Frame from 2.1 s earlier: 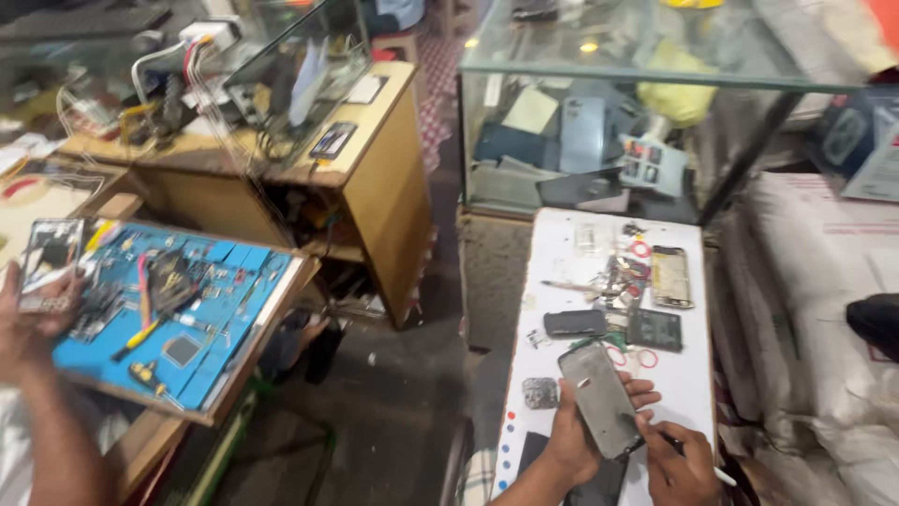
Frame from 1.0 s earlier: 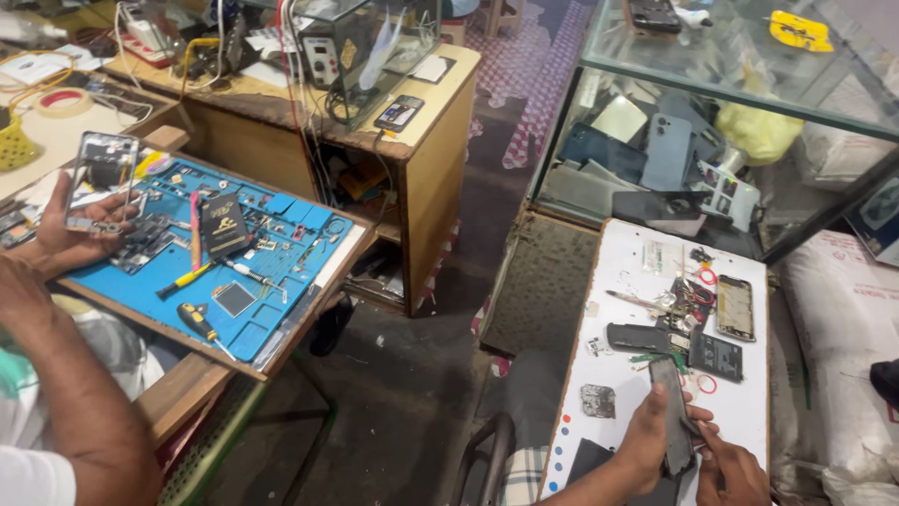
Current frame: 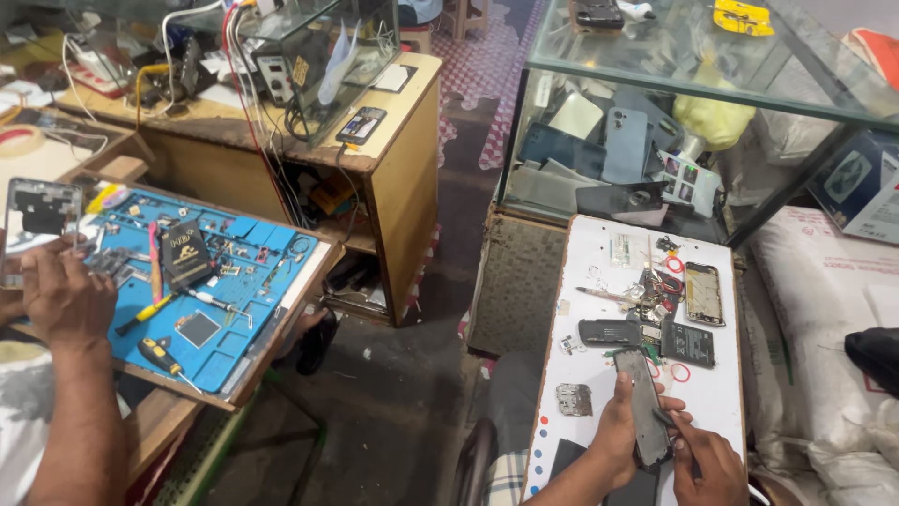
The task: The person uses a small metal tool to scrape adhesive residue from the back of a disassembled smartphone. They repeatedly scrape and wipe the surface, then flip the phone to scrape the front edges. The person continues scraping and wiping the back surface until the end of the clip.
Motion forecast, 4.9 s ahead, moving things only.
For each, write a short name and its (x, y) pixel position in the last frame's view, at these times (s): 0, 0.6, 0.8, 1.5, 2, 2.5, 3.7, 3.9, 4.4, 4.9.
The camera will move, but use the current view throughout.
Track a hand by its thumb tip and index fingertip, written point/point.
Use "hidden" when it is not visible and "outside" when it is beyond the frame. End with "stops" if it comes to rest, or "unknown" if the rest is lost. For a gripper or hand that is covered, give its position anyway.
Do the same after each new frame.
gray smartphone frame: (643, 408) (662, 402) (670, 402) (664, 399) (666, 401) (656, 402) (642, 403) (641, 405) (646, 413) (648, 411)
small metal scraper tool: (683, 439) (653, 432) (627, 435) (624, 427) (627, 431) (645, 444) (716, 468) (713, 471) (719, 473) (729, 477)
left hand: (615, 371)/(660, 389) (641, 372)/(674, 384) (653, 372)/(681, 387) (646, 364)/(677, 381) (646, 366)/(681, 383) (627, 364)/(671, 378) (603, 365)/(663, 383) (603, 367)/(663, 383) (614, 378)/(669, 394) (618, 379)/(663, 384)
right hand: (680, 443)/(676, 415) (607, 367)/(632, 324) (571, 356)/(606, 314) (577, 358)/(616, 324) (578, 359)/(611, 329) (612, 387)/(611, 370) (681, 468)/(664, 437) (691, 476)/(668, 439) (679, 467)/(667, 440) (686, 468)/(666, 442)

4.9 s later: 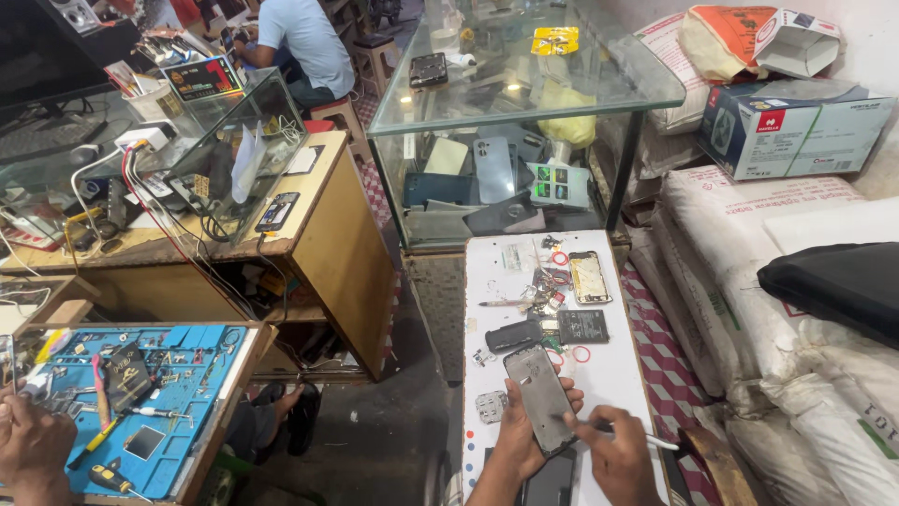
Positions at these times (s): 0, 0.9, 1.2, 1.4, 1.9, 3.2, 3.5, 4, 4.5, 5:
gray smartphone frame: (541, 399) (526, 393) (527, 393) (528, 390) (528, 391) (524, 389) (524, 390) (529, 389) (532, 387) (536, 384)
left hand: (502, 381)/(554, 369) (483, 391)/(533, 366) (484, 392)/(536, 363) (486, 393)/(534, 361) (484, 390)/(535, 360) (478, 386)/(532, 364) (478, 388)/(536, 367) (488, 392)/(542, 370) (488, 388)/(545, 367) (490, 380)/(548, 360)

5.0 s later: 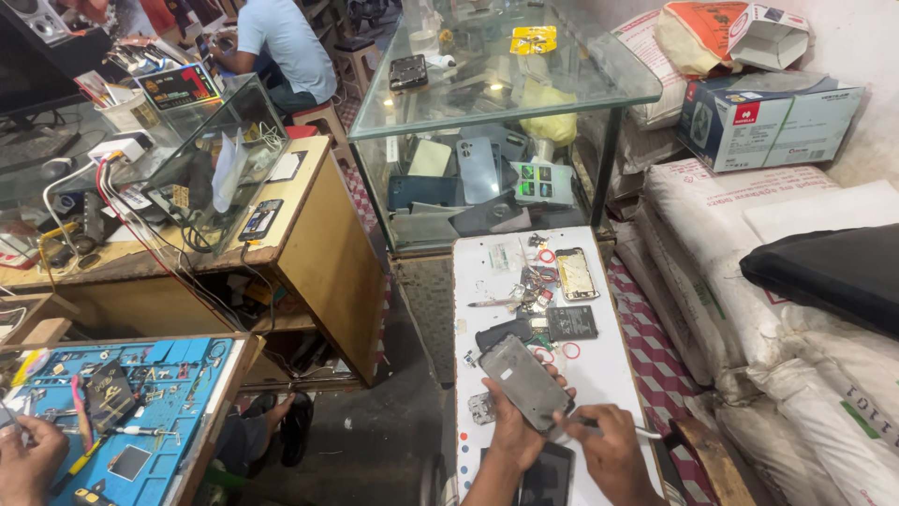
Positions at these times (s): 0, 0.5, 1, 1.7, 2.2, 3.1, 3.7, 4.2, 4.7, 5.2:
small metal scraper tool: (608, 426) (613, 420) (607, 425) (617, 421) (603, 421) (594, 417) (599, 414) (604, 410) (612, 401) (609, 400)
left hand: (480, 380)/(538, 358) (478, 376)/(538, 357) (477, 377)/(538, 357) (482, 373)/(535, 354) (485, 372)/(541, 352) (472, 382)/(533, 349) (474, 387)/(538, 354) (488, 373)/(555, 358) stops
right hand: (584, 432)/(556, 412) (589, 429)/(562, 404) (584, 428)/(557, 410) (589, 427)/(564, 401) (584, 429)/(562, 406) (575, 422)/(580, 407) (576, 415)/(581, 404) (589, 411)/(595, 401) (601, 401)/(609, 392) (597, 402)/(601, 393)

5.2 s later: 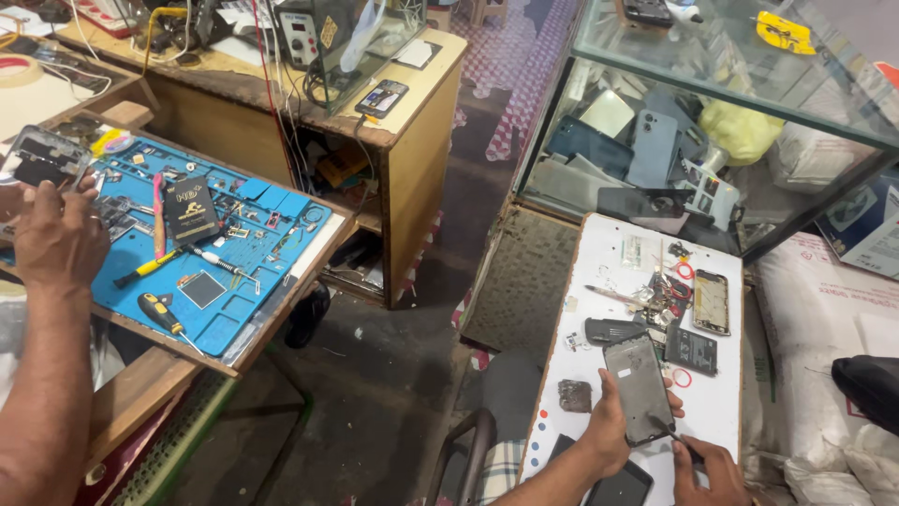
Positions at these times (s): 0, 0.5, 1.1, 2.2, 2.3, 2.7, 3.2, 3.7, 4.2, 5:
gray smartphone frame: (639, 389) (637, 391) (640, 395) (638, 400) (638, 399) (635, 399) (641, 400) (640, 401) (636, 408) (645, 415)
small metal scraper tool: (687, 448) (676, 457) (685, 464) (698, 468) (685, 469) (698, 468) (686, 472) (689, 471) (698, 461) (680, 463)
left hand: (597, 368)/(666, 383) (592, 370)/(664, 384) (593, 370)/(666, 390) (592, 373)/(666, 395) (591, 373)/(666, 395) (589, 374)/(664, 393) (596, 376)/(662, 390) (602, 379)/(659, 386) (598, 386)/(653, 399) (613, 392)/(663, 415)
right hand: (671, 445)/(680, 438) (663, 451)/(674, 444) (666, 455)/(680, 448) (671, 460)/(686, 454) (663, 463)/(679, 457) (672, 459)/(687, 453) (666, 463)/(679, 455) (663, 460)/(677, 451) (678, 464)/(690, 446) (679, 476)/(671, 441)

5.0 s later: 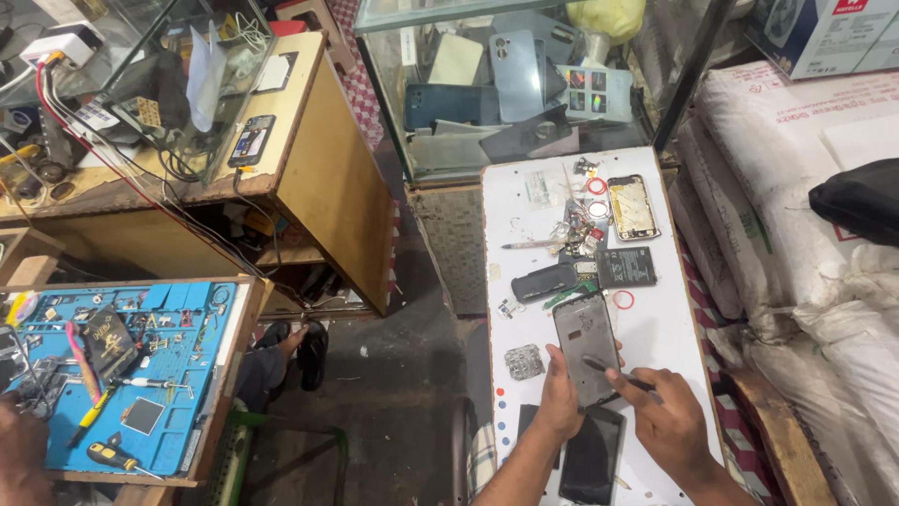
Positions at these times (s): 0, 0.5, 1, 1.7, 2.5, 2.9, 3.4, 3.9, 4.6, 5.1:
gray smartphone frame: (587, 349) (595, 350) (594, 353) (578, 348) (599, 348) (608, 353) (622, 359) (627, 367) (626, 362) (638, 376)
small metal scraper tool: (634, 381) (655, 373) (661, 373) (641, 374) (652, 356) (652, 358) (650, 356) (654, 374) (642, 400) (635, 407)
left hand: (546, 344)/(607, 338) (555, 347)/(613, 342) (556, 347)/(609, 345) (539, 340)/(592, 337) (571, 348)/(609, 337) (586, 367)/(617, 327) (591, 361)/(618, 338) (586, 366)/(642, 355) (574, 363)/(618, 323) (569, 388)/(594, 347)
right hand: (640, 391)/(615, 366) (645, 385)/(628, 359) (648, 381)/(629, 359) (635, 381)/(617, 359) (639, 350)/(638, 352) (640, 361)/(636, 350) (635, 372)/(623, 347) (652, 385)/(628, 362) (624, 399)/(612, 361) (629, 425)/(612, 391)

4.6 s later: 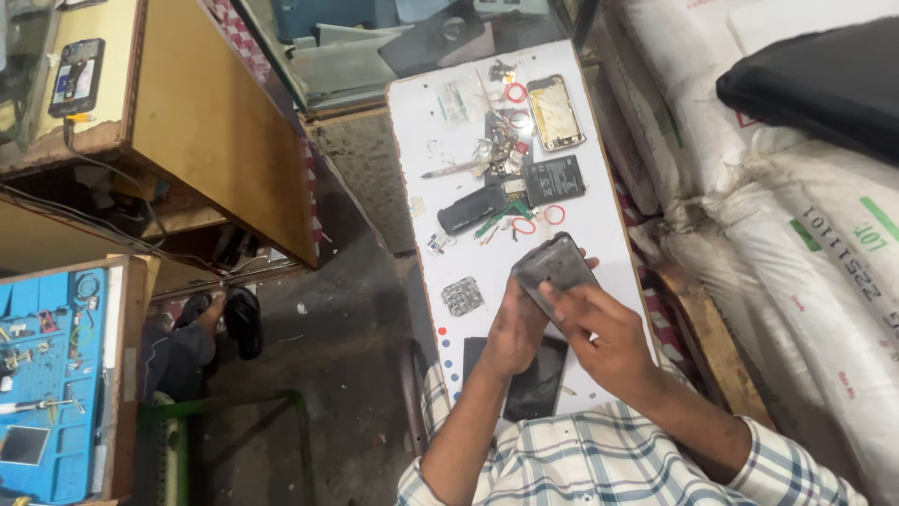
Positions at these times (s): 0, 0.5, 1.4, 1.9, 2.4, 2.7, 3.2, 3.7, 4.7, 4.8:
gray smartphone frame: (559, 284) (569, 300) (560, 300) (499, 294) (469, 296) (467, 309) (491, 319) (495, 323) (514, 323) (524, 321)
small metal scraper tool: (580, 318) (572, 327) (576, 347) (586, 322) (577, 331) (588, 324) (574, 342) (600, 330) (616, 329) (609, 325)
left hand: (506, 297)/(548, 244) (500, 328)/(522, 278) (452, 344)/(511, 274) (388, 365)/(428, 299) (359, 357)/(387, 294) (356, 373)/(392, 324) (370, 386)/(412, 339) (379, 352)/(429, 285) (421, 294)/(463, 265) (437, 292)/(479, 265)
right hand: (563, 319)/(546, 285) (570, 345)/(548, 317) (574, 372)/(556, 340) (570, 345)/(560, 318) (567, 348)/(558, 323) (578, 345)/(566, 315) (568, 362)/(561, 341) (594, 340)/(584, 329) (613, 351)/(590, 327) (606, 345)/(583, 317)

